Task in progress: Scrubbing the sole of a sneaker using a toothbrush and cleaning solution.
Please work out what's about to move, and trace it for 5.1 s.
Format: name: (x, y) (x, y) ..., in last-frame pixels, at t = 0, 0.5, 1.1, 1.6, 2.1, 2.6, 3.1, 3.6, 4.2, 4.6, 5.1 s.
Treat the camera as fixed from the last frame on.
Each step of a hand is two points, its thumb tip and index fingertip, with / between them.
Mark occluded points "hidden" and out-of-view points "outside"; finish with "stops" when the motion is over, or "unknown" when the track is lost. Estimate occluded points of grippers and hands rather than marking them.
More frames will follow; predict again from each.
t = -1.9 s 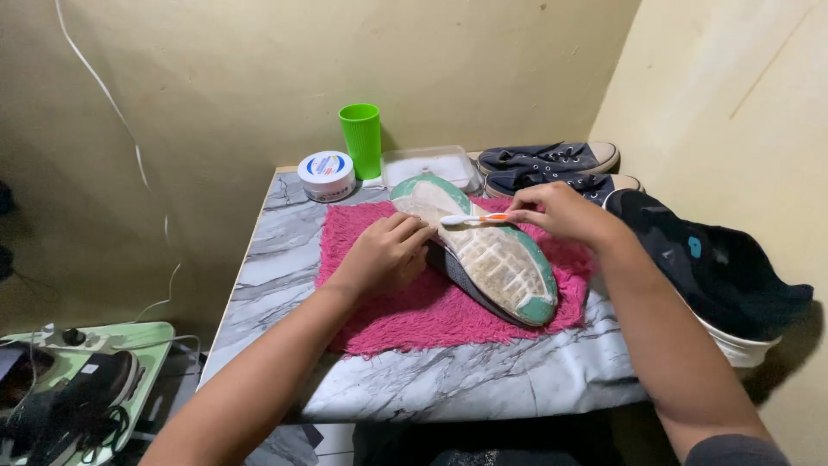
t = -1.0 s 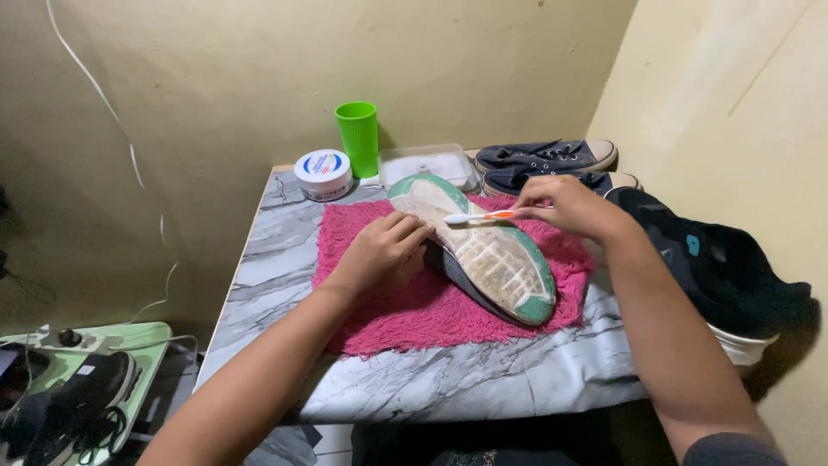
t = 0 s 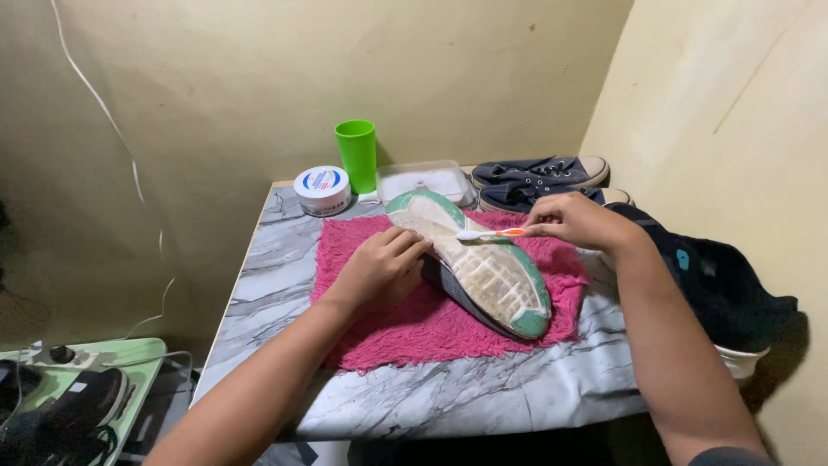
white and orange toothbrush: (508, 233) (503, 234) (485, 234) (511, 231) (524, 215) (521, 206) (511, 218) (515, 212) (510, 220) stops
right hand: (525, 234)/(528, 235) (520, 236)/(524, 235) (502, 236)/(506, 234) (525, 229)/(522, 229) (541, 216)/(539, 217) (523, 191)/(527, 212) (508, 208)/(514, 223) (513, 201)/(520, 217) (507, 204)/(519, 222) stops

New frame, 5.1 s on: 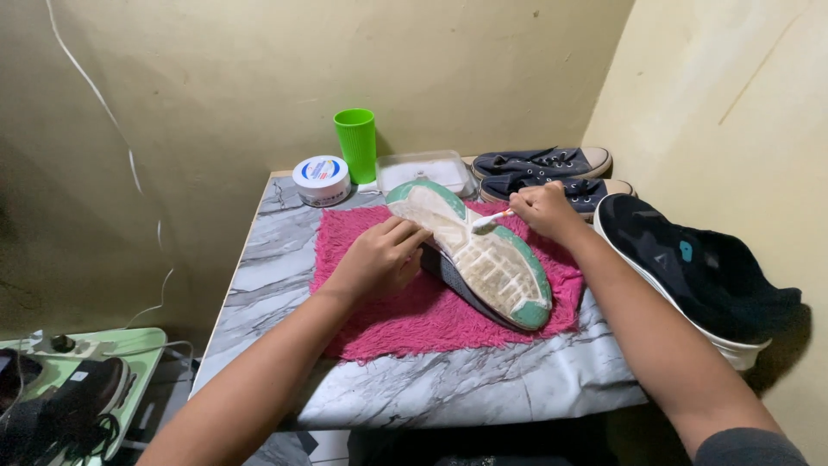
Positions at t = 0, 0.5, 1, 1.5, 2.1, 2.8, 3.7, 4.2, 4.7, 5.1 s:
right hand: (506, 199)/(523, 217) (507, 192)/(524, 210) (512, 189)/(526, 207) (508, 193)/(522, 212) (507, 194)/(516, 209) (513, 187)/(525, 206) (512, 187)/(522, 208) (514, 188)/(531, 209) (515, 192)/(533, 212) (521, 190)/(537, 210)

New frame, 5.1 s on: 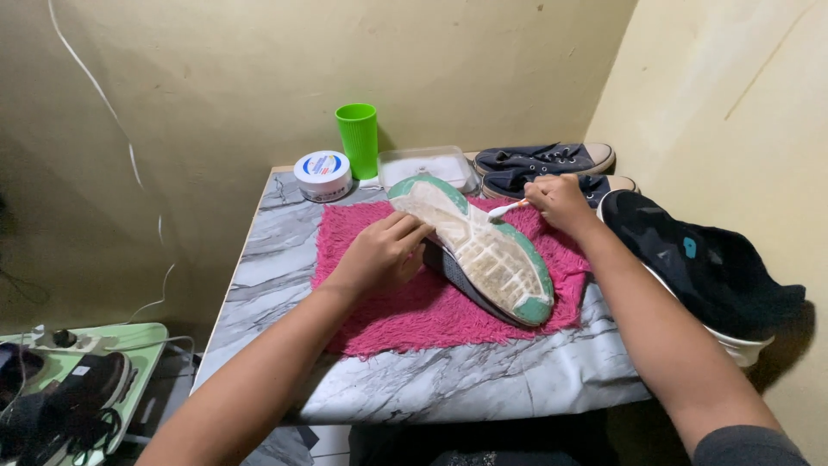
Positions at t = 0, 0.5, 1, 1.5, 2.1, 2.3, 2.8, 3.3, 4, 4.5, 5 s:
white and orange toothbrush: (524, 202) (481, 181) (496, 193) (481, 183) (461, 167) (480, 177) (462, 169) (501, 197) (491, 184) (463, 170) (486, 184)
right hand: (522, 185)/(538, 206) (478, 165)/(493, 187) (492, 179)/(511, 198) (478, 170)/(497, 188) (456, 160)/(471, 177) (475, 165)/(492, 185) (456, 158)/(472, 176) (496, 181)/(515, 203) (484, 172)/(503, 191) (459, 163)/(476, 177) (482, 169)/(499, 189)

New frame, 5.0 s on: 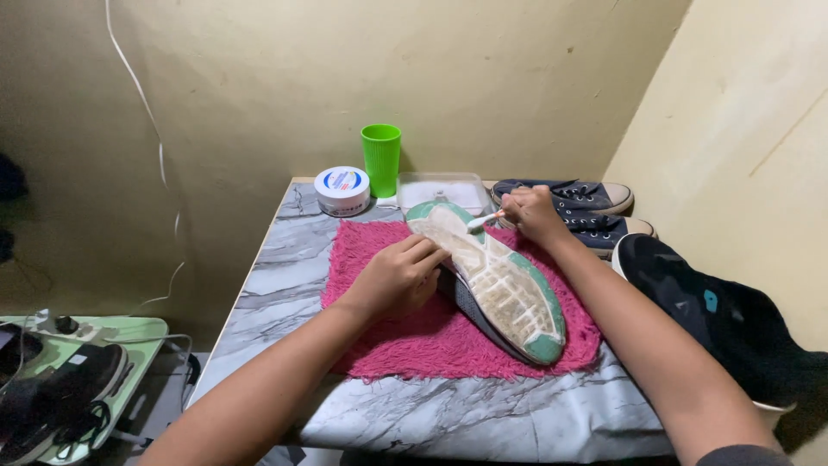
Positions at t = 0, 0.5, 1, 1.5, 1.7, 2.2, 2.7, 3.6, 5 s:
white and orange toothbrush: (502, 214) (497, 207) (490, 202) (515, 216) (515, 220) (522, 222) (517, 228) (521, 229) (455, 197)
right hand: (499, 198)/(515, 220) (497, 192)/(512, 213) (491, 190)/(503, 208) (512, 204)/(524, 221) (513, 205)/(526, 222) (521, 207)/(535, 224) (512, 216)/(526, 230) (515, 214)/(535, 234) (451, 183)/(472, 202)

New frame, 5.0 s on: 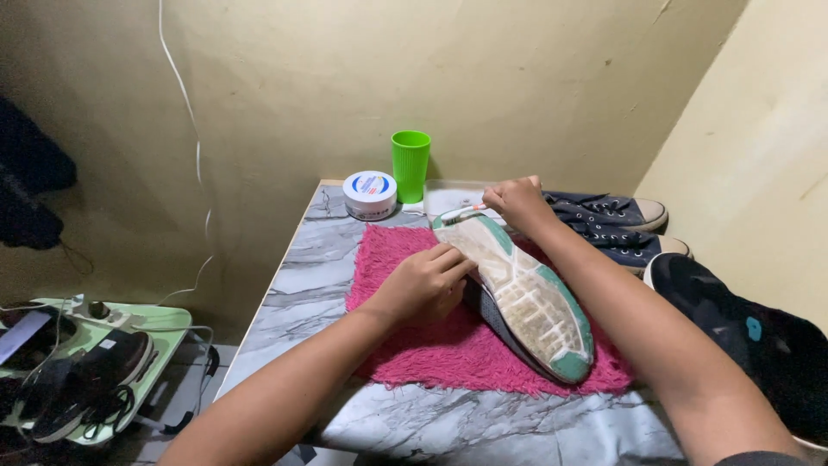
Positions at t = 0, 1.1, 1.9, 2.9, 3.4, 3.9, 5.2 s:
white and orange toothbrush: (483, 206) (565, 307) (577, 218) (509, 234) (478, 268) (482, 265) (485, 289)
gray sneaker with white and teal sole: (514, 296) (505, 289) (512, 253) (511, 276) (497, 285) (501, 290) (502, 292)
left hand: (463, 283)/(469, 269) (420, 185)/(451, 221) (378, 215)/(425, 248) (417, 293)/(428, 287) (429, 304)/(439, 270) (432, 312)/(444, 265) (435, 314)/(446, 267)
right hand: (480, 192)/(499, 211) (524, 376)/(571, 331) (591, 292)/(582, 234) (516, 232)/(520, 239) (484, 263)/(482, 259) (487, 256)/(494, 265) (486, 280)/(489, 285)

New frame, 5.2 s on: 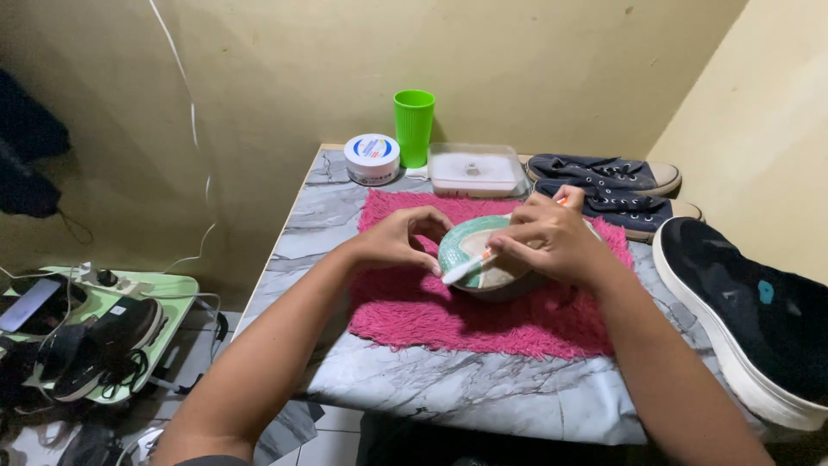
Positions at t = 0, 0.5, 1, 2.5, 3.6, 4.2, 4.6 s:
white and orange toothbrush: (493, 250) (519, 244) (500, 249) (507, 251) (503, 250) (481, 238) (490, 240)
right hand: (494, 240)/(497, 246) (520, 237)/(514, 238) (501, 244)/(500, 241) (508, 244)/(501, 241) (505, 242)/(506, 242) (485, 230)/(488, 229) (496, 233)/(496, 233)

